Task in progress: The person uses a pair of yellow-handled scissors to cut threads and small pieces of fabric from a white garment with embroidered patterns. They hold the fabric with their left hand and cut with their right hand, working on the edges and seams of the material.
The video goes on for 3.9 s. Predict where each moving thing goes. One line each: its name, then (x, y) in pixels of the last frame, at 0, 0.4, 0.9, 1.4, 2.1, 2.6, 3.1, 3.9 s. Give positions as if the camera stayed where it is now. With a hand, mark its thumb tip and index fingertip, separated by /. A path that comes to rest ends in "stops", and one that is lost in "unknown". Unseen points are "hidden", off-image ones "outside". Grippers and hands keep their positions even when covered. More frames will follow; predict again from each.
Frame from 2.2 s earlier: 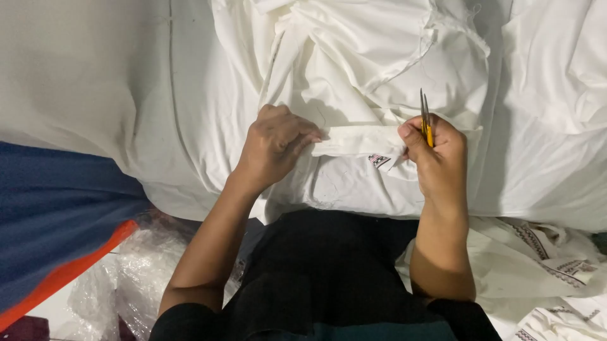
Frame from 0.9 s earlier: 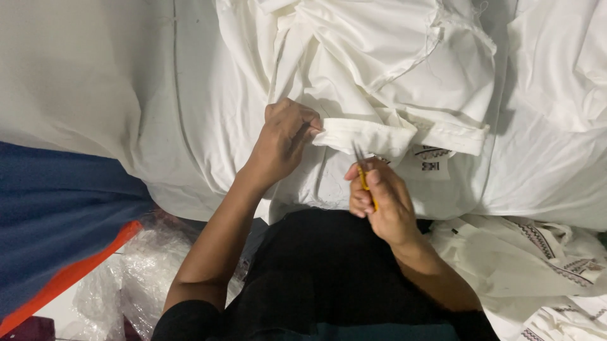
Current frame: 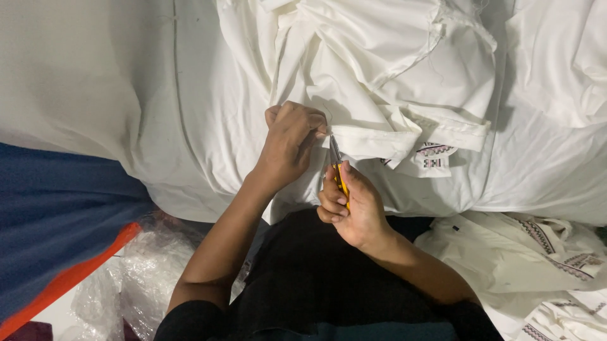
yellow-handled thread scissors: (340, 169) (343, 171) (359, 166) (370, 152) (372, 152) (373, 151) (374, 150) (348, 183)
left hand: (325, 129)/(324, 133) (310, 125)/(310, 130) (305, 137)/(310, 142) (330, 149)/(329, 146) (335, 152)/(332, 145) (328, 151)/(327, 150) (334, 150)/(332, 148) (333, 148)/(333, 151)
right hand: (348, 163)/(329, 175) (350, 165)/(334, 178) (345, 175)/(343, 167) (347, 156)/(356, 176) (352, 156)/(360, 174) (354, 156)/(368, 174) (355, 155)/(366, 176) (356, 180)/(335, 192)

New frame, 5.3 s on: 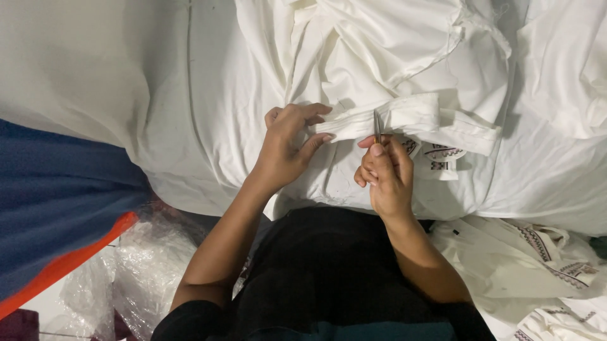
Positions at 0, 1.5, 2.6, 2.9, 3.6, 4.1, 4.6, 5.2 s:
yellow-handled thread scissors: (377, 135) (335, 149) (366, 130) (369, 132) (341, 152) (326, 158) (335, 160) (343, 150)
left hand: (332, 138)/(328, 110) (310, 121)/(314, 123) (324, 124)/(311, 108) (324, 120)/(322, 117) (287, 120)/(292, 126) (286, 131)/(295, 135) (285, 131)/(293, 135) (280, 131)/(287, 135)
right hand: (376, 145)/(362, 144) (342, 142)/(325, 156) (349, 133)/(354, 135) (354, 135)/(349, 132) (350, 152)/(330, 153) (338, 158)/(318, 166) (345, 157)/(322, 168) (354, 147)/(332, 160)

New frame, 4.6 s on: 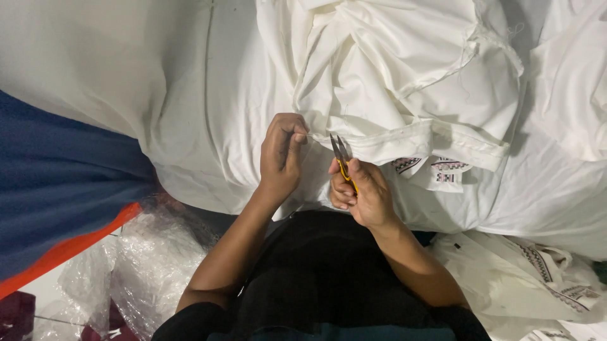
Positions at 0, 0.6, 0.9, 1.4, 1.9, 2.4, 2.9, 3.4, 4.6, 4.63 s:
yellow-handled thread scissors: (343, 164) (352, 155) (352, 153) (354, 158) (315, 152) (314, 144) (383, 132) (469, 94) (384, 177) (396, 178)
white garment with embroidered trim: (394, 81) (394, 78) (393, 77) (391, 77) (388, 78) (387, 78) (392, 71) (424, 42) (439, 81) (439, 82)
left hand: (298, 131)/(304, 136) (292, 131)/(298, 135) (290, 131)/(297, 137) (282, 128)/(290, 133) (284, 133)/(290, 138) (283, 133)/(290, 141) (301, 112)/(311, 114) (300, 49)/(285, 21) (308, 118)/(310, 102) (307, 120)/(309, 104)
right hand: (354, 161)/(330, 171) (363, 152)/(340, 164) (363, 150)/(342, 161) (367, 153)/(341, 164) (324, 152)/(312, 164) (321, 145)/(309, 159) (360, 128)/(398, 94) (469, 85)/(472, 86) (377, 168)/(375, 162) (385, 162)/(384, 158)

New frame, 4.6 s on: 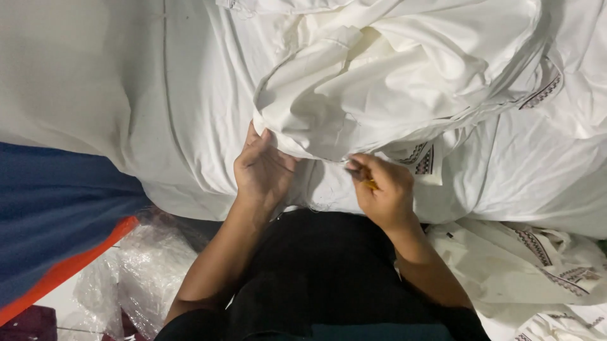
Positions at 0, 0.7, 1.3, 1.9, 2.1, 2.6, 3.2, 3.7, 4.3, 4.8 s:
yellow-handled thread scissors: (365, 179) (385, 210) (403, 140) (349, 177) (344, 194) (345, 184) (366, 168) (371, 163) (359, 166) (330, 192)
left hand: (267, 128)/(269, 111) (306, 137)/(259, 110) (293, 142)/(261, 112) (290, 157)/(277, 110) (292, 159)/(285, 101) (288, 165)/(282, 115) (291, 152)/(288, 115) (288, 157)/(256, 123) (317, 160)/(316, 160) (304, 154)/(302, 158)
right hand: (353, 164)/(351, 159) (356, 214)/(364, 218) (378, 144)/(378, 147) (340, 171)/(342, 161) (345, 177)/(344, 172) (327, 172)/(332, 164) (350, 163)/(346, 167) (355, 161)/(352, 162) (344, 162)/(342, 164) (336, 181)/(314, 197)

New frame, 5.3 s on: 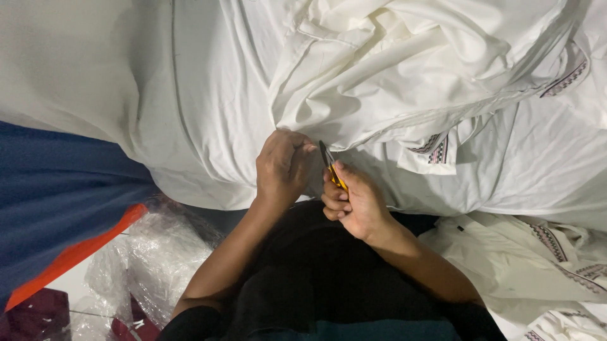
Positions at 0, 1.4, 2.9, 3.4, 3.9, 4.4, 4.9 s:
yellow-handled thread scissors: (334, 170) (335, 167) (333, 152) (384, 136) (376, 149) (394, 181) (352, 178)
white garment with embroidered trim: (420, 68) (414, 68) (410, 63) (421, 57) stops
left hand: (313, 142)/(310, 148) (302, 148)/(301, 150) (274, 140)/(266, 122) (308, 120)/(311, 117) (314, 113)/(310, 109) (301, 110)/(299, 98) (310, 114)/(305, 88)
right hand: (340, 163)/(325, 177) (344, 167)/(333, 180) (322, 155)/(331, 127) (366, 142)/(368, 148) (357, 132)/(363, 133) (368, 169)/(363, 180) (342, 157)/(346, 146)

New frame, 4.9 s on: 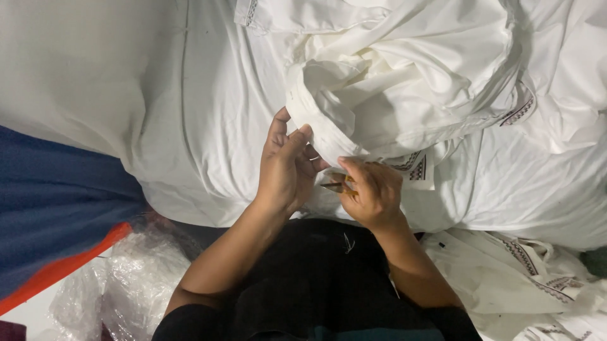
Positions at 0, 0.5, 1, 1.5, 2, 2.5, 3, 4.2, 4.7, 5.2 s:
yellow-handled thread scissors: (343, 188) (366, 192) (416, 131) (364, 125) (367, 150) (354, 127) (347, 194) (363, 139) (365, 134) (365, 149)
white garment with embroidered trim: (400, 83) (398, 83) (403, 77) (406, 77) (401, 81) (401, 83) (394, 86) (390, 87) (388, 90) (386, 90)
left hand: (305, 132)/(301, 110) (294, 127)/(291, 110) (320, 145)/(313, 112) (324, 137)/(324, 113) (322, 135)/(322, 119) (327, 156)/(323, 121) (303, 129)/(306, 116) (273, 126)/(279, 119) (246, 133)/(246, 123) (320, 157)/(328, 131)
right hand: (334, 168)/(337, 158) (348, 184)/(359, 179) (398, 128)/(386, 136) (336, 144)/(340, 130) (345, 161)/(352, 156) (331, 129)/(336, 128) (318, 196)/(321, 194) (342, 142)/(350, 133) (332, 143)/(340, 140) (329, 156)/(337, 152)

